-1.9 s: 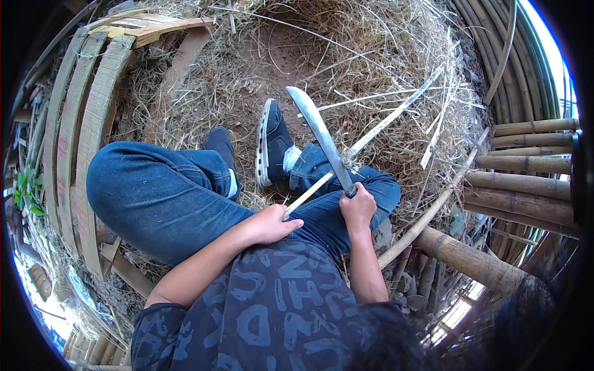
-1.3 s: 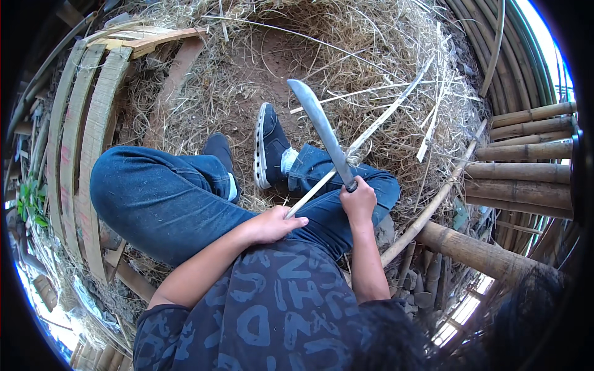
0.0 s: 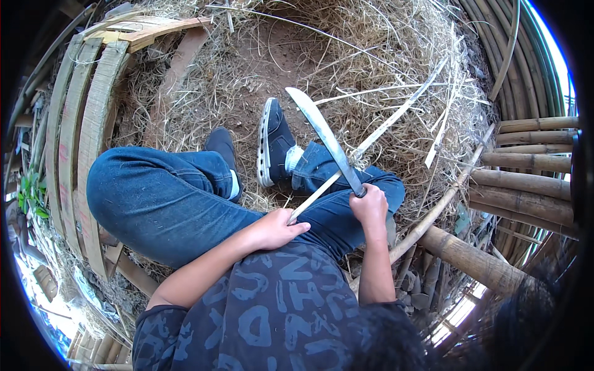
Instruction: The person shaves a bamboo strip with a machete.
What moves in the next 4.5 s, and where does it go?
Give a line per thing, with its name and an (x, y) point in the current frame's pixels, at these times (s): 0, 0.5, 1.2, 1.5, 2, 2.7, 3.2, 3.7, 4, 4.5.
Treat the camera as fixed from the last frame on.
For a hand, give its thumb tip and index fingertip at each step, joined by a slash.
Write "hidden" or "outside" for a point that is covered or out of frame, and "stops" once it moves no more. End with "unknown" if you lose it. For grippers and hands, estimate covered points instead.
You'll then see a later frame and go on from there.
steel machete with black handle: (329, 142) (332, 137) (311, 136) (264, 162) (288, 150) (296, 151) (324, 128) (281, 159) (295, 150) (274, 152)
long thin bamboo strip: (370, 140) (371, 139) (385, 138) (379, 138) (377, 136) (369, 130) (373, 131) (374, 131) (374, 136) (363, 133)
left hand: (309, 227)/(289, 230) (310, 225)/(290, 230) (309, 224)/(293, 226) (307, 225)/(290, 230) (308, 230)/(291, 230) (309, 228)/(293, 222) (304, 221)/(293, 221) (307, 213)/(295, 223) (302, 214)/(300, 224) (288, 209)/(288, 211)
right hand: (355, 193)/(362, 187) (350, 191)/(357, 186) (338, 197)/(344, 193) (311, 213)/(315, 206) (324, 202)/(329, 196) (335, 193)/(339, 189) (343, 178)/(350, 175) (313, 218)/(317, 213) (308, 220)/(317, 206) (296, 200)/(302, 207)

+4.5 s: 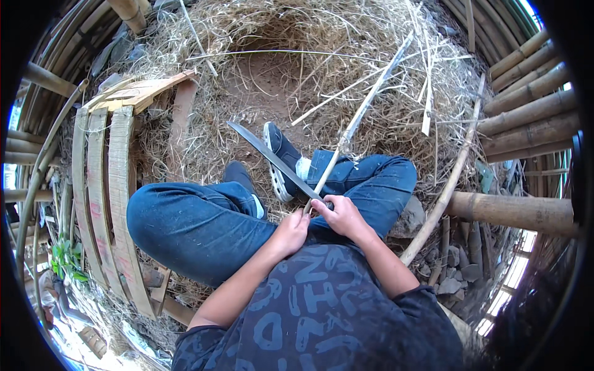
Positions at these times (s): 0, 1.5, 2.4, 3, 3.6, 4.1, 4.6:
steel machete with black handle: (282, 166) (326, 144) (281, 167) (286, 158) (287, 175) (304, 149) (318, 132)
right hand: (313, 202)/(322, 208) (355, 174)/(373, 179) (322, 190)/(341, 186) (319, 191)/(336, 195) (328, 194)/(350, 191) (336, 184)/(358, 181) (338, 169)/(357, 171)

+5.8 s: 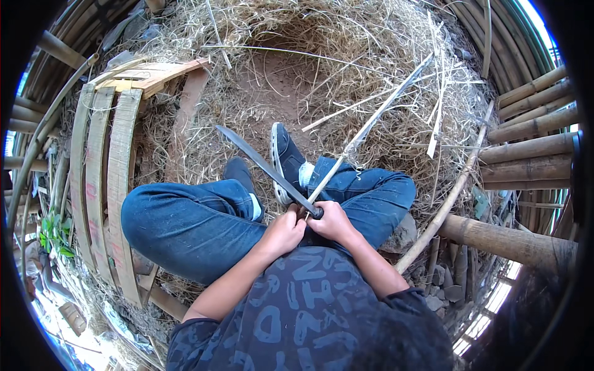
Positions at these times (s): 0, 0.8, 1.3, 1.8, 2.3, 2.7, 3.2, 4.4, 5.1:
steel machete with black handle: (271, 171) (271, 182) (287, 172) (331, 147) (289, 168) (318, 140) (263, 186) (271, 173) (341, 136)
long thin bamboo strip: (364, 131) (368, 139) (370, 135) (373, 139) (363, 132) (364, 146) (359, 136) (359, 133) (364, 136)
left hand: (302, 218)/(298, 211) (306, 223)/(298, 228) (306, 219)/(297, 223) (308, 222)/(299, 224) (300, 213)/(300, 217) (302, 228)/(314, 237) (302, 221)/(304, 220) (300, 218)/(294, 217) (307, 225)/(300, 223)
right hand: (307, 219)/(311, 211) (316, 220)/(321, 214) (333, 209)/(339, 200) (361, 189)/(367, 184) (328, 211)/(335, 204) (328, 212)/(334, 214) (317, 224)/(322, 223) (324, 207)/(328, 198) (366, 179)/(375, 177)

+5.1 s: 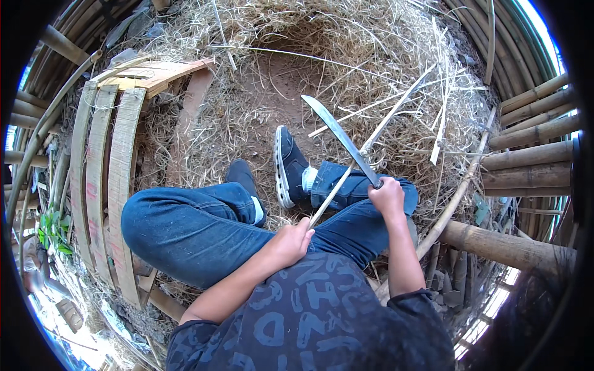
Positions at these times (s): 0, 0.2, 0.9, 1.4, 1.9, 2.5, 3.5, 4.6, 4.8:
steel machete with black handle: (345, 141) (329, 143) (296, 161) (341, 135) (330, 144) (294, 166) (274, 176) (329, 135) (332, 135)
left hand: (311, 230)/(304, 228) (309, 229)/(303, 227) (308, 229)/(300, 226) (312, 231)/(304, 228) (308, 229)/(303, 229) (314, 225)/(310, 231) (297, 221)/(293, 216) (305, 223)/(299, 220) (304, 225)/(298, 223)
right hand: (370, 185)/(378, 183) (352, 195)/(358, 194) (337, 199)/(343, 195) (366, 181)/(372, 179) (350, 197)/(356, 195) (330, 217)/(336, 210) (310, 210)/(331, 211) (354, 172)/(371, 183) (349, 176)/(364, 186)

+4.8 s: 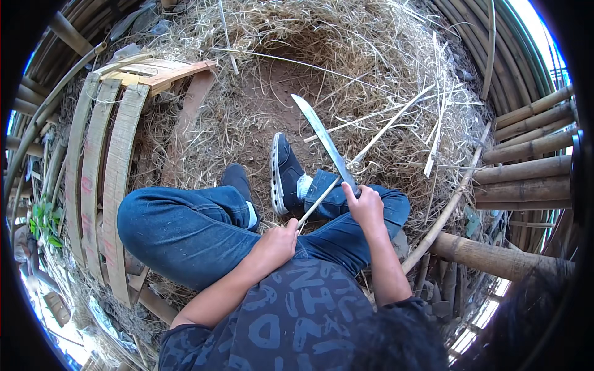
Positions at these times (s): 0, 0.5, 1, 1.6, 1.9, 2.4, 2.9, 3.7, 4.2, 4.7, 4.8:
steel machete with black handle: (329, 144) (281, 172) (327, 145) (338, 143) (324, 163) (369, 142) (324, 156) (346, 144) (339, 149) stops
left hand: (298, 232)/(291, 229) (297, 231)/(291, 228) (304, 231)/(297, 228) (305, 232)/(300, 229) (305, 233)/(300, 230) (308, 234)/(302, 231) (306, 231)/(300, 230) (312, 231)/(306, 231) (304, 228)/(298, 225) (291, 222)/(292, 212) (288, 221)/(290, 210)
right hand: (343, 185)/(357, 196) (311, 209)/(330, 209) (345, 184)/(361, 193) (351, 186)/(366, 194) (353, 195)/(371, 199) (367, 186)/(377, 194) (347, 197)/(363, 198) (355, 191)/(361, 194) (345, 204)/(350, 203) (342, 201)/(347, 200) (343, 197)/(345, 198)

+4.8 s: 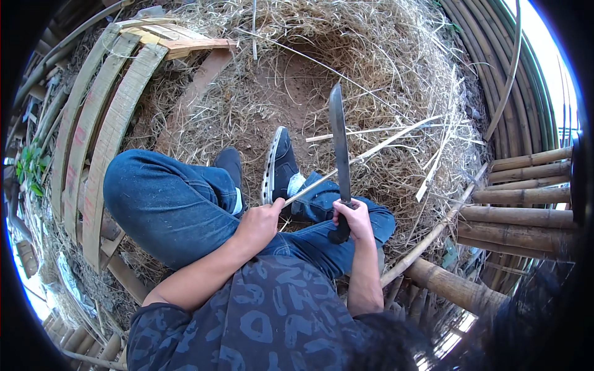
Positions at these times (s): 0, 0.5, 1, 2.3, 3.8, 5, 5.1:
steel machete with black handle: (342, 158) (344, 167) (342, 175) (330, 184) (283, 176) (287, 170) (288, 170)
left hand: (275, 215)/(279, 205) (277, 210)/(280, 201) (288, 216)/(290, 215) (292, 227)/(285, 232) (290, 224)/(282, 227) (293, 221)/(286, 223) (293, 221)/(286, 223)
right hand: (333, 203)/(335, 204) (323, 211)/(330, 214) (326, 213)/(330, 216) (319, 231)/(325, 231) (312, 224)/(321, 216) (318, 217)/(327, 216) (319, 217)/(328, 215)

